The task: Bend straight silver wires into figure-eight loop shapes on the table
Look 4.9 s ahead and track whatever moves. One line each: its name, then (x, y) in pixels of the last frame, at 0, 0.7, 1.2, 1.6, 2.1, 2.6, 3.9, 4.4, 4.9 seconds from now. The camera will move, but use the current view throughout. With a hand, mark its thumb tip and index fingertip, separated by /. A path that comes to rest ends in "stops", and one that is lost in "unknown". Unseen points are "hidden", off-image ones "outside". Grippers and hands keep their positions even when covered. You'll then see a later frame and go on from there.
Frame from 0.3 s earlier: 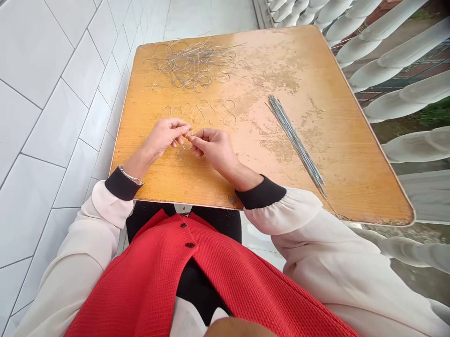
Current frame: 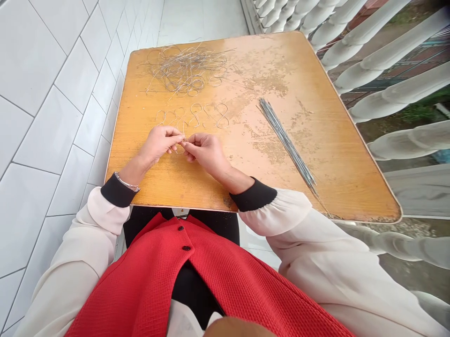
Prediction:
thin looped silver wire: (183, 139) (180, 137) (181, 139) (180, 139) (181, 133) (182, 135) (189, 139) (189, 133) (194, 128)
left hand: (185, 137)/(184, 142) (182, 131)/(180, 137) (181, 131)/(180, 136) (181, 130)/(179, 135) (183, 130)/(182, 132) (182, 134)/(181, 136) (180, 151)/(186, 145) (181, 142)/(183, 139) (181, 146)/(185, 142)
right hand: (176, 141)/(187, 149) (177, 141)/(184, 146) (180, 145)/(186, 148) (181, 147)/(185, 151) (181, 143)/(183, 144) (183, 136)/(186, 142) (189, 126)/(194, 133) (191, 115)/(193, 125) (202, 101)/(202, 120)

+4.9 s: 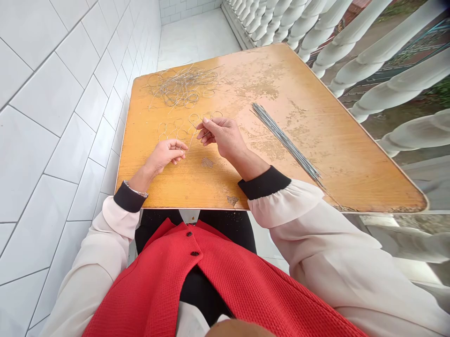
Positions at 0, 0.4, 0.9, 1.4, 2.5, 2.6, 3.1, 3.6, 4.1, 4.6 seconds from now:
thin looped silver wire: (193, 137) (195, 138) (195, 137) (193, 138) (182, 138) (180, 138) (180, 135) (178, 137) (179, 138) (181, 141)
left hand: (183, 154)/(186, 150) (189, 152)/(189, 147) (189, 152)/(190, 143) (185, 146)/(188, 146) (183, 141)/(184, 144) (181, 140)/(181, 142) (181, 136)/(180, 140) (179, 135)/(179, 140) (180, 138)/(179, 142) (179, 141)/(179, 142)
right hand: (197, 113)/(199, 129) (197, 119)/(200, 132) (201, 112)/(200, 130) (199, 116)/(199, 132) (188, 125)/(190, 138) (180, 138)/(188, 145) (180, 142)/(188, 144) (178, 139)/(189, 144) (178, 142)/(187, 146) (179, 144)/(187, 146)

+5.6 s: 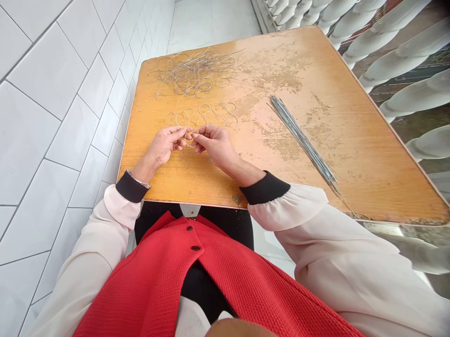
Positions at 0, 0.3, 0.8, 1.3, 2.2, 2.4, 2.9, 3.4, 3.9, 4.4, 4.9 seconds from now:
thin looped silver wire: (188, 133) (187, 130) (185, 126) (185, 126) (187, 130) (188, 130) (187, 128) (192, 128) (194, 138) (190, 142) (180, 145)
left hand: (189, 128)/(190, 134) (184, 128)/(186, 131) (185, 123)/(184, 128) (186, 121)/(184, 128) (190, 125)/(184, 134) (190, 124)/(189, 130) (188, 125)/(187, 131) (190, 129)/(192, 131) (190, 141)/(190, 141) (188, 144)/(187, 149) (177, 150)/(180, 154)
right hand: (186, 135)/(193, 139) (189, 131)/(192, 136) (191, 129)/(190, 133) (187, 128)/(190, 135) (187, 137)/(193, 141) (189, 136)/(194, 138) (186, 138)/(192, 141) (190, 128)/(194, 132) (195, 124)/(197, 128) (186, 128)/(189, 136) (177, 148)/(179, 144)

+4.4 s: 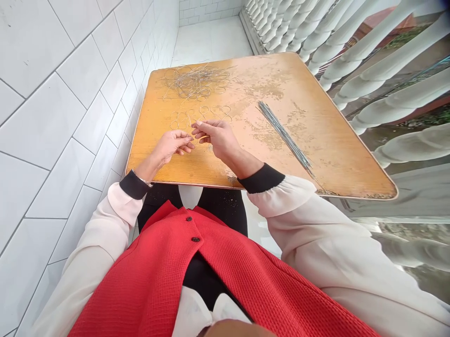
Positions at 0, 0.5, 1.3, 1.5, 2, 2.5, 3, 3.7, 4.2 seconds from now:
thin looped silver wire: (193, 136) (185, 138) (188, 141) (187, 141) (188, 147) (188, 143) (190, 144) (190, 145) (185, 139)
left hand: (191, 138)/(190, 142) (181, 143)/(184, 147) (181, 148)/(189, 144) (185, 143)/(188, 144) (182, 154)/(184, 154) (185, 146)/(185, 148) (186, 146)/(185, 148) (188, 154)/(188, 150) (187, 145)/(188, 137)
right hand: (191, 123)/(193, 130) (182, 139)/(184, 137) (184, 139)/(190, 139) (184, 136)/(190, 137) (184, 142)/(192, 142) (184, 135)/(191, 138) (184, 133)/(192, 137) (183, 135)/(190, 140) (178, 137)/(187, 138)

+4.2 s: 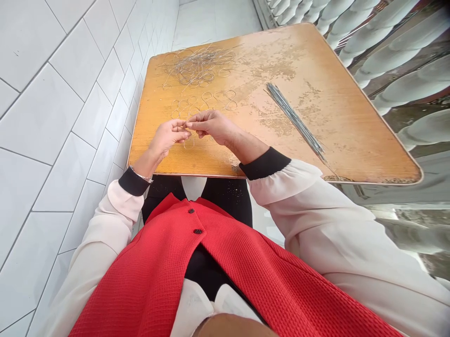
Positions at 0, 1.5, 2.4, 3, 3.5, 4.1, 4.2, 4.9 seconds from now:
thin looped silver wire: (186, 129) (189, 122) (181, 134) stops
left hand: (189, 135)/(190, 126) (189, 120)/(188, 123) (169, 126)/(171, 123) (177, 147)/(178, 131) (178, 154)/(181, 141) (178, 157)/(181, 148) (175, 154)/(178, 146) (171, 143)/(169, 144)
right hand: (180, 127)/(189, 128) (187, 129)/(193, 131) (185, 141)/(184, 135) (191, 145)/(187, 145) (187, 136)/(175, 129) (186, 136)/(173, 129) (189, 132)/(176, 125) (191, 124)/(190, 127)

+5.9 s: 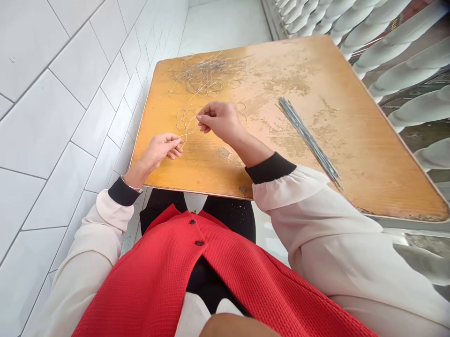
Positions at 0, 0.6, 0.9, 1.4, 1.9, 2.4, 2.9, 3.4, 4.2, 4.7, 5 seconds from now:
thin looped silver wire: (188, 130) (195, 122) (194, 122) (196, 122) (200, 129) (193, 115) (191, 115) (190, 114) (194, 121) stops
left hand: (181, 140)/(181, 145) (187, 137)/(192, 134) (188, 137)/(191, 132) (197, 130)/(197, 132) (201, 132)/(196, 137) (194, 110)/(194, 115) (190, 112)/(190, 117) (190, 108)/(188, 115) (193, 122)/(190, 128) (199, 118)/(195, 126) (195, 127)/(198, 124)
right hand: (194, 117)/(199, 120) (200, 110)/(203, 120) (200, 106)/(203, 120) (200, 109)/(203, 121) (196, 115)/(199, 123) (194, 117)/(198, 122) (193, 119)/(197, 124) (194, 117)/(196, 120) (193, 125)/(196, 126) (200, 124)/(197, 125) (196, 126)/(196, 127)

